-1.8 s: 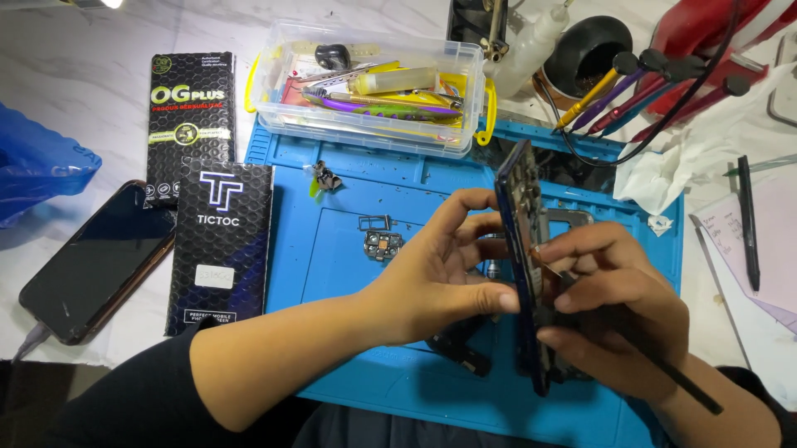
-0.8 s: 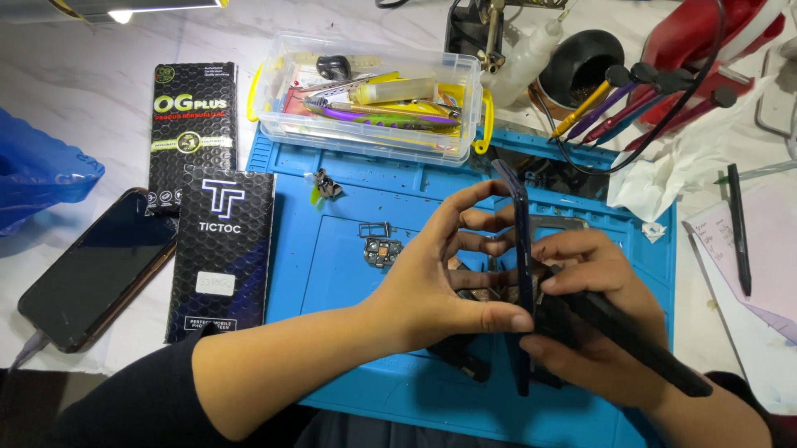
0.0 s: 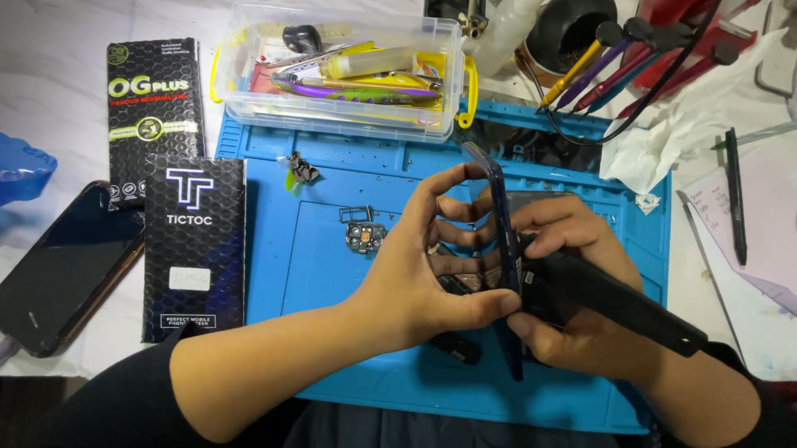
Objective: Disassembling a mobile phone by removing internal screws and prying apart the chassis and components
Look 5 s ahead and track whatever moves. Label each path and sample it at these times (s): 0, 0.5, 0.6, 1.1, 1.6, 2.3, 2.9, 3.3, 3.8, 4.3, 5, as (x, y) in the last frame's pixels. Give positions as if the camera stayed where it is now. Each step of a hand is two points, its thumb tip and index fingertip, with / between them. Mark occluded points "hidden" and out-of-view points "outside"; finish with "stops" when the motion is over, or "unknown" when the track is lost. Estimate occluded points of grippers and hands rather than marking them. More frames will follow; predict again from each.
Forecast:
opened blue phone chassis: (501, 259) (460, 218) (448, 204) (445, 198) (438, 192) (445, 192) (468, 213) (522, 302) (537, 317) (502, 283) (498, 277)
black-handled pry knife: (616, 302) (653, 304) (642, 325) (623, 357) (606, 363) (515, 208) (487, 191) (464, 176) stops
left hand: (512, 297)/(484, 171) (449, 210)/(457, 156) (422, 189)/(449, 147) (382, 162)/(485, 161) (378, 165)/(485, 145) (380, 168)/(461, 170) (465, 245)/(474, 201) (517, 324)/(524, 294) (519, 338)/(512, 331) (512, 292)/(518, 249) (490, 285)/(508, 258)
right hand: (516, 314)/(535, 250) (567, 298)/(573, 259) (571, 296)/(586, 274) (547, 307)/(568, 292) (525, 315)/(535, 299) (517, 243)/(513, 199) (520, 235)/(517, 204) (543, 308)/(522, 284) (527, 318)/(522, 302) (625, 243)/(553, 208) (581, 239)/(560, 197)

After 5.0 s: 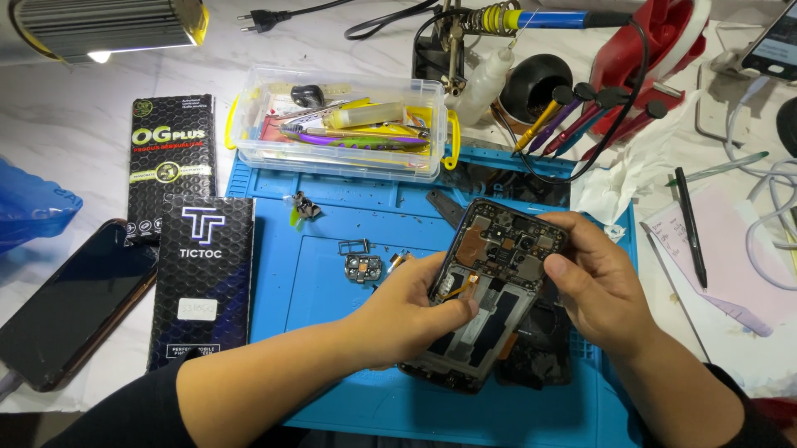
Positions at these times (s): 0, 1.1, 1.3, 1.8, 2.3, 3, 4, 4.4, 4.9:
opened blue phone chassis: (483, 296) (479, 278) (482, 285) (493, 336) (496, 311) (493, 318) (520, 340) (515, 333) (505, 310)
left hand: (476, 302)/(492, 280) (489, 298)/(489, 255) (476, 298)/(447, 182) (510, 369)/(474, 310) (506, 331)/(455, 304) (512, 331)/(491, 313) (527, 377)/(511, 355) (522, 348)/(506, 331) (510, 325)/(501, 288)
right hand: (552, 261)/(533, 225) (490, 321)/(519, 331) (518, 319)/(535, 328) (524, 353)/(534, 335) (511, 317)/(514, 289) (521, 320)/(503, 301) (540, 345)/(513, 348) (520, 342)/(526, 318) (508, 307)/(519, 312)

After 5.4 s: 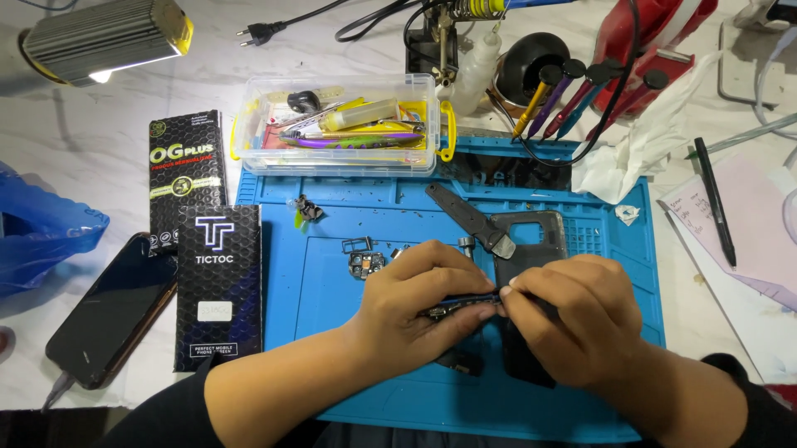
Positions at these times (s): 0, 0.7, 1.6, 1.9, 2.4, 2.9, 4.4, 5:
opened blue phone chassis: (486, 300) (479, 302) (475, 258) (471, 277) (448, 217) (336, 177) (365, 170) (391, 189)
black phone battery with orange pull tab: hidden hidden (426, 314) (426, 314) (426, 314) (426, 314) (452, 295) (440, 296)
left hand: (490, 311)/(489, 288) (490, 309)/(481, 285) (445, 245)/(429, 215) (436, 221)/(439, 219) (389, 203)/(445, 188) (237, 169)/(307, 103) (303, 163)/(308, 133) (348, 171)/(375, 144)
right hand: (504, 296)/(506, 295) (510, 289)/(507, 286) (551, 249)/(541, 222) (543, 243)/(520, 236) (518, 249)/(528, 233) (506, 250)/(498, 243) (500, 262)/(481, 258) (474, 281)/(466, 256)

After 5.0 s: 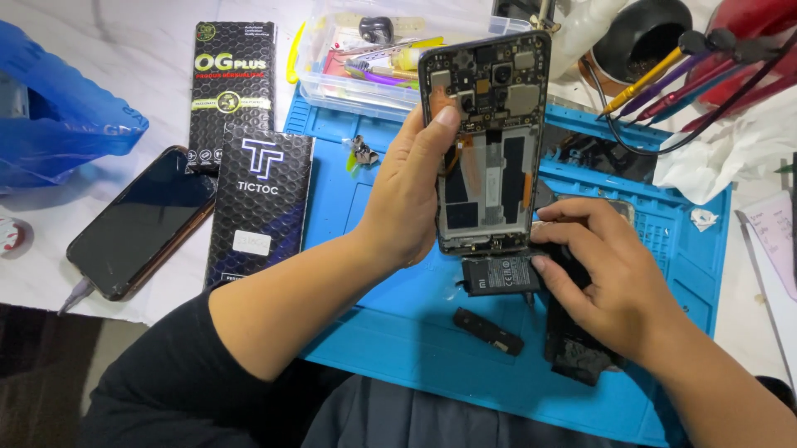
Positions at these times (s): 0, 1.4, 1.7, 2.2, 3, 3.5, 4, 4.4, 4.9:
opened blue phone chassis: (486, 143) (556, 280) (559, 281) (564, 286) (562, 325) (549, 312) (556, 215) (462, 103) (417, 68)
black phone battery with orange pull tab: (502, 270) hidden hidden hidden (518, 287) stops
left hand: (448, 113)/(474, 88) (550, 224)/(569, 255) (551, 233)/(528, 272) (559, 240)/(523, 268) (551, 215)/(531, 275) (557, 205)/(551, 259) (547, 223)/(547, 205) (457, 122)/(447, 82) (409, 79)/(398, 41)
right hand: (541, 261)/(533, 233) (594, 258)/(568, 258) (597, 265)/(570, 273) (600, 278)/(581, 293) (635, 266)/(596, 304) (623, 226)/(594, 263) outside outside (612, 245)/(617, 258)

